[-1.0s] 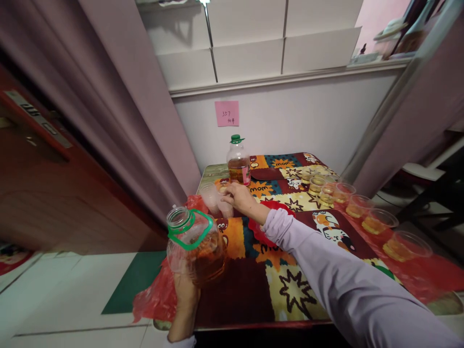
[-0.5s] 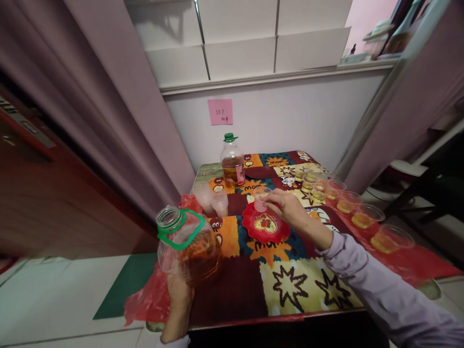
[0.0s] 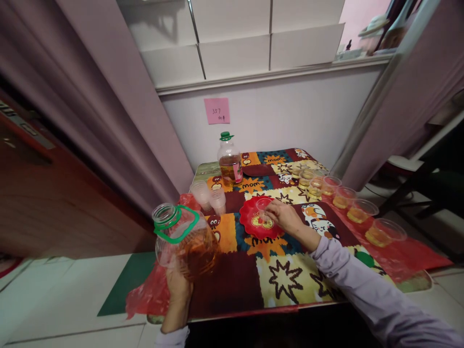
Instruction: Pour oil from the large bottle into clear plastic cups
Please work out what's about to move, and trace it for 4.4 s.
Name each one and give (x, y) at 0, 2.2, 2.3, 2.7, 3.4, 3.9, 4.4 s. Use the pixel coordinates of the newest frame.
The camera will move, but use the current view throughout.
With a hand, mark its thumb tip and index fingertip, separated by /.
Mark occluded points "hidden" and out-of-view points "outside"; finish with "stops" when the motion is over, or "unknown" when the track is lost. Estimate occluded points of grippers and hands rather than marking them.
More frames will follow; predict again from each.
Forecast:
large open oil bottle with green handle: (186, 245) (190, 249) (198, 245) (213, 241) (220, 239) (212, 237) (205, 237)
right hand: (266, 212)/(266, 215) (178, 252)/(195, 243) (188, 249)/(203, 240) (226, 237)/(238, 240) (241, 240)/(256, 242) (238, 234)/(245, 232) (228, 242)/(243, 223)

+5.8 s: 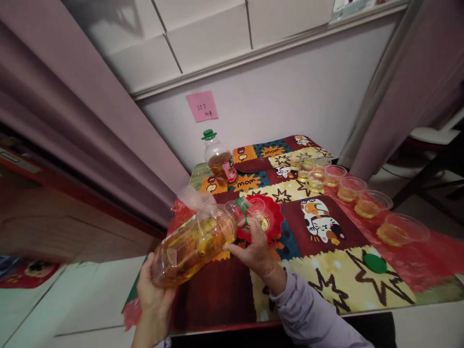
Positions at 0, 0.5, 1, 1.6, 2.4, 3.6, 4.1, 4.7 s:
left hand: (156, 254)/(160, 248) (157, 250)/(164, 242) stops

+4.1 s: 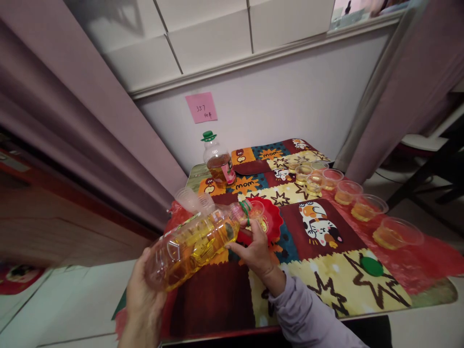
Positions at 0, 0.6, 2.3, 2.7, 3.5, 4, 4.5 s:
large open oil bottle with green handle: (196, 246) (195, 246) (138, 280) (169, 259) (168, 260) (166, 259) (166, 256)
small clear plastic cup: (257, 211) (257, 211) (257, 211) (257, 212) (257, 209) (318, 188) (332, 194)
right hand: (226, 243)/(241, 228) (226, 243)/(240, 227) (156, 304)/(130, 287) (251, 221)/(255, 207) (251, 215)/(258, 197) (308, 198)/(321, 185) (324, 197)/(339, 187)

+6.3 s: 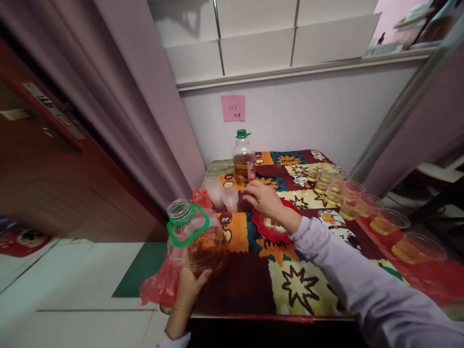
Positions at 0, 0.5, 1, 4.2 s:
large open oil bottle with green handle: (196, 239) (199, 239) (198, 238) (237, 236)
small clear plastic cup: (230, 198) (229, 198) (243, 173) (282, 207)
left hand: (209, 265)/(194, 241) (212, 266)/(203, 245) (210, 265)/(196, 242) unknown
right hand: (244, 196)/(240, 195) (231, 198)/(229, 198) (248, 177)/(249, 181) (250, 252)/(273, 227)

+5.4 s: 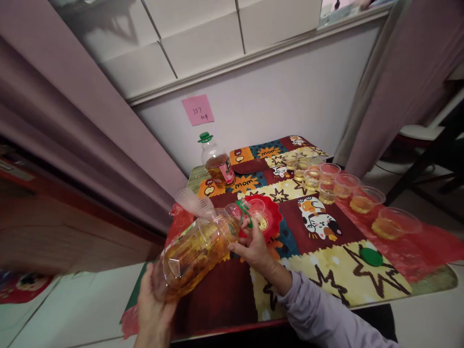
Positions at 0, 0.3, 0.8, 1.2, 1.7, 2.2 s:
right hand: (225, 246)/(242, 229) (228, 244)/(245, 230) (230, 242)/(247, 229) (230, 242)/(247, 229) stops

